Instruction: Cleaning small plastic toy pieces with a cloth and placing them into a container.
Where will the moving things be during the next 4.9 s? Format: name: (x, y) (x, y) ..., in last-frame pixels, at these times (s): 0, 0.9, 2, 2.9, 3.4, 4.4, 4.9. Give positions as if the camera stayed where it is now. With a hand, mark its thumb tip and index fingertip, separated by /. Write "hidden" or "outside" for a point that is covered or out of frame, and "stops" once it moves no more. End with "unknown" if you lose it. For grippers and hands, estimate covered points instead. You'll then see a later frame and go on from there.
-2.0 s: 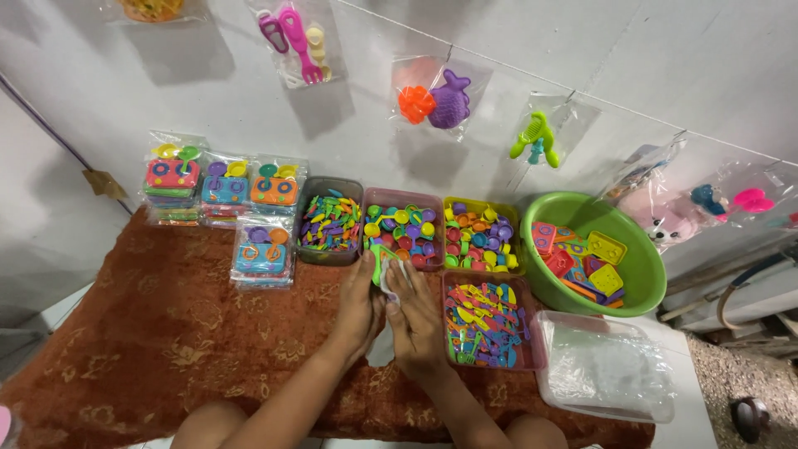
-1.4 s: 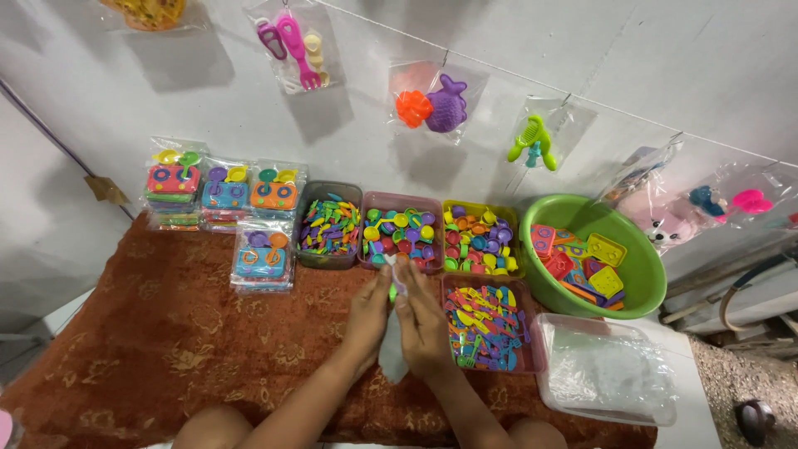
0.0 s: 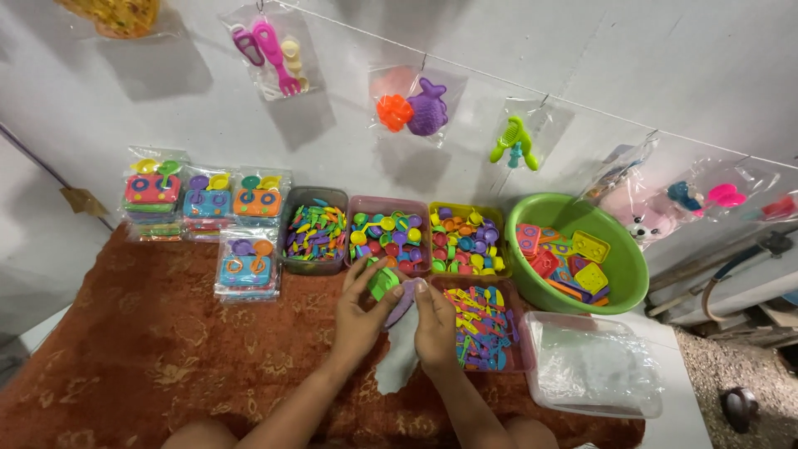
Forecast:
green toy stove: (384, 283) (391, 300) (368, 282) (365, 290) (356, 284) stops
purple and grey cloth: (400, 337) (397, 320) (381, 332) (387, 292) (378, 320) (365, 310) (358, 334)
left hand: (401, 296)/(389, 263) (382, 283)/(399, 269) (342, 265)/(370, 252) (337, 270)/(369, 258) (327, 266)/(365, 260) (337, 269)/(379, 268) (333, 265)/(382, 264)
right hand: (421, 287)/(399, 275) (408, 291)/(392, 278) (390, 301)/(378, 286) (391, 296)/(383, 271) (389, 301)/(384, 272) (364, 319)/(357, 287) (365, 320)/(357, 287)

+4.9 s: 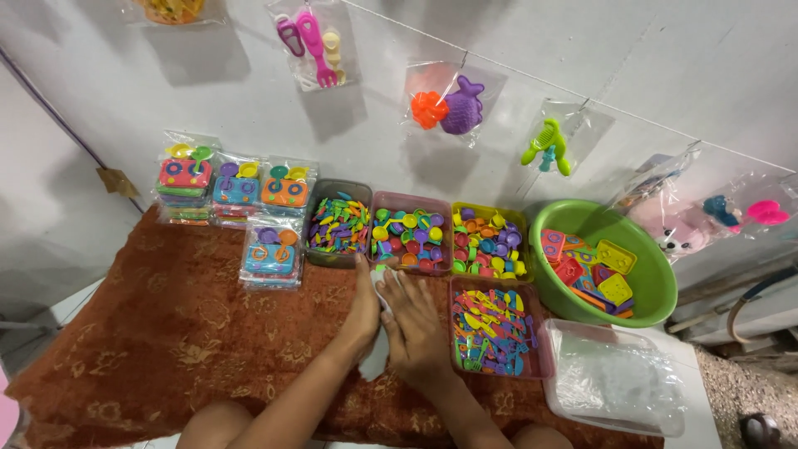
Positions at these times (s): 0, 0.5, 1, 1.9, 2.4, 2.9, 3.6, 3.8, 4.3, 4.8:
green toy stove: (379, 276) (393, 283) (394, 285) (381, 280) (385, 287) (389, 281) (387, 297) (384, 286) stops
purple and grey cloth: (378, 331) (393, 333) (391, 339) (390, 331) (386, 329) (380, 354) (395, 340) (393, 324) (404, 340) (408, 339)
left hand: (356, 260)/(403, 262) (381, 274)/(399, 272) (386, 273)/(407, 299) (361, 270)/(389, 252) (379, 276)/(400, 259) (367, 277)/(391, 262) (381, 282)/(400, 263) (366, 272)/(393, 256) (354, 264)/(388, 252) (362, 259)/(394, 251)
right hand: (386, 317)/(379, 283) (404, 301)/(403, 269) (400, 305)/(398, 271) (402, 298)/(402, 268) (393, 309)/(391, 277) (385, 318)/(377, 300) (398, 303)/(393, 274) (395, 305)/(390, 278) (403, 303)/(394, 286) (415, 292)/(406, 270)

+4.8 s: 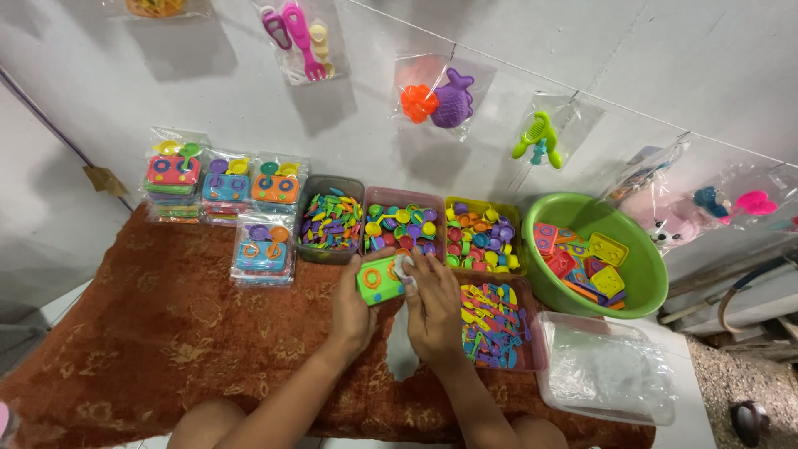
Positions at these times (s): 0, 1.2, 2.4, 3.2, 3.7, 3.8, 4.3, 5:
green toy stove: (380, 279) (369, 271) (392, 283) (400, 286) (395, 291) (396, 290) (375, 273) (379, 271)
purple and grey cloth: (401, 332) (381, 305) (407, 321) (411, 307) (405, 323) (409, 312) (383, 287) (413, 316)
left hand: (355, 253)/(388, 245) (339, 258)/(368, 247) (374, 275)/(401, 256) (390, 285)/(412, 260) (375, 275)/(411, 260) (373, 271)/(415, 265) (352, 258)/(387, 250) (380, 244)/(367, 256)
right hand: (409, 286)/(400, 264) (387, 305)/(380, 271) (413, 287)/(412, 259) (418, 284)/(414, 258) (414, 287)/(406, 259) (419, 283)/(410, 254) (379, 311)/(376, 290) (442, 273)/(427, 274)

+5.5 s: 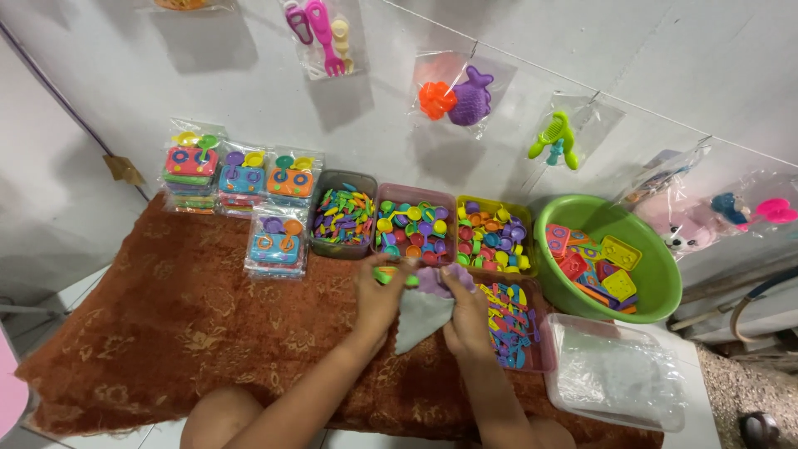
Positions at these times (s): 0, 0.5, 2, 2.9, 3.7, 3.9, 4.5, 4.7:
purple and grey cloth: (425, 307) (421, 315) (412, 263) (448, 309) (410, 297) (410, 306) (415, 323) (408, 327)
left hand: (413, 264)/(387, 258) (364, 247)/(387, 265) (371, 256)/(409, 254) (373, 249)/(402, 267) (392, 257)/(418, 275) (397, 263)/(408, 260) (392, 254)/(413, 268) (380, 253)/(403, 259)
right hand: (444, 268)/(446, 277) (432, 267)/(419, 262) (403, 305)/(408, 277) (477, 265)/(477, 270) (415, 294)/(405, 283) (416, 299)/(406, 292) (425, 298)/(414, 288) (419, 301)/(410, 288)

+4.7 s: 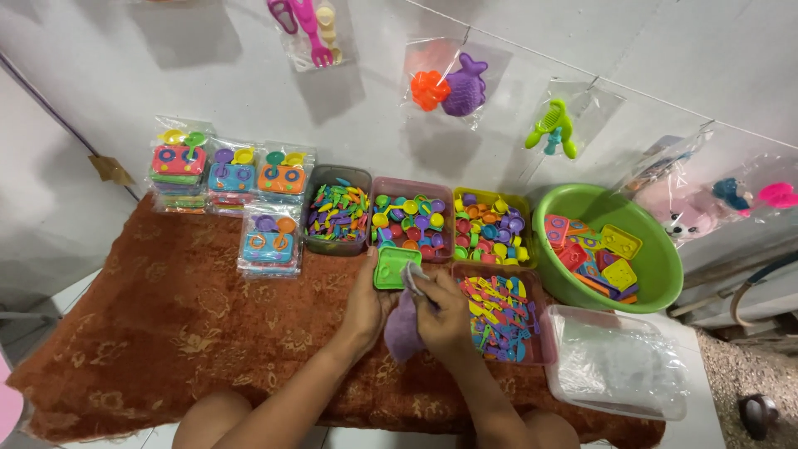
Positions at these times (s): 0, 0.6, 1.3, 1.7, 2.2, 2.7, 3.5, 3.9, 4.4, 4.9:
green toy stove: (397, 268) (396, 268) (408, 274) (403, 273) (400, 272) (405, 272) (412, 279) (411, 279) (412, 285) (407, 281)
left hand: (374, 247)/(398, 253) (370, 250)/(401, 248) (386, 265)/(416, 250) (378, 263)/(409, 267) (382, 245)/(408, 255) (380, 264)/(405, 289) (406, 255)/(424, 258) (407, 254)/(423, 259) (408, 259)/(433, 262) (397, 263)/(418, 262)
right hand: (415, 294)/(405, 281) (415, 294)/(406, 281) (408, 303)/(401, 285) (418, 299)/(410, 285) (414, 294)/(404, 288) (409, 310)/(393, 291) (415, 296)/(405, 287) (416, 295)/(406, 283) (427, 291)/(416, 283) (429, 289)/(419, 282)

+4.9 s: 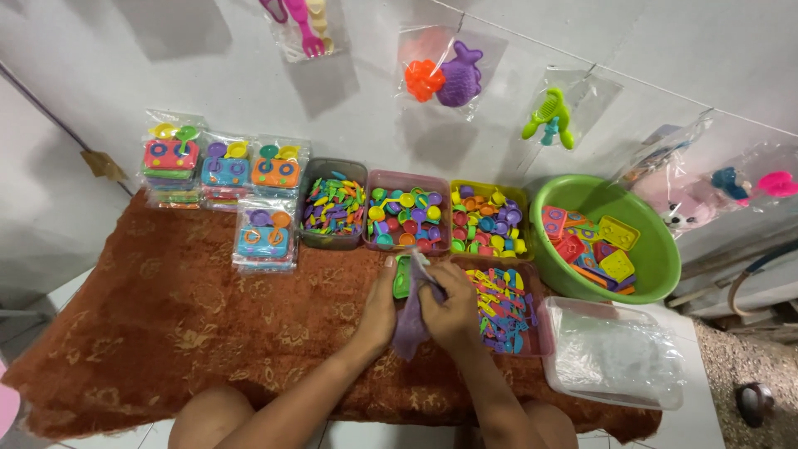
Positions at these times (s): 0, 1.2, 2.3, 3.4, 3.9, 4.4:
green toy stove: (403, 277) (401, 278) (409, 278) (382, 268) stops
purple and grey cloth: (413, 309) (415, 304) (414, 311) (411, 326) (391, 319) (388, 322)
left hand: (392, 259)/(414, 258) (393, 259)/(422, 264) (408, 268)/(421, 256) (359, 237)/(383, 277) (345, 238)/(394, 251) (345, 244)/(395, 250)
right hand: (425, 285)/(415, 278) (421, 284)/(415, 277) (423, 287)/(414, 275) (410, 305)/(398, 291) (393, 304)/(386, 290) (396, 310)/(386, 301)

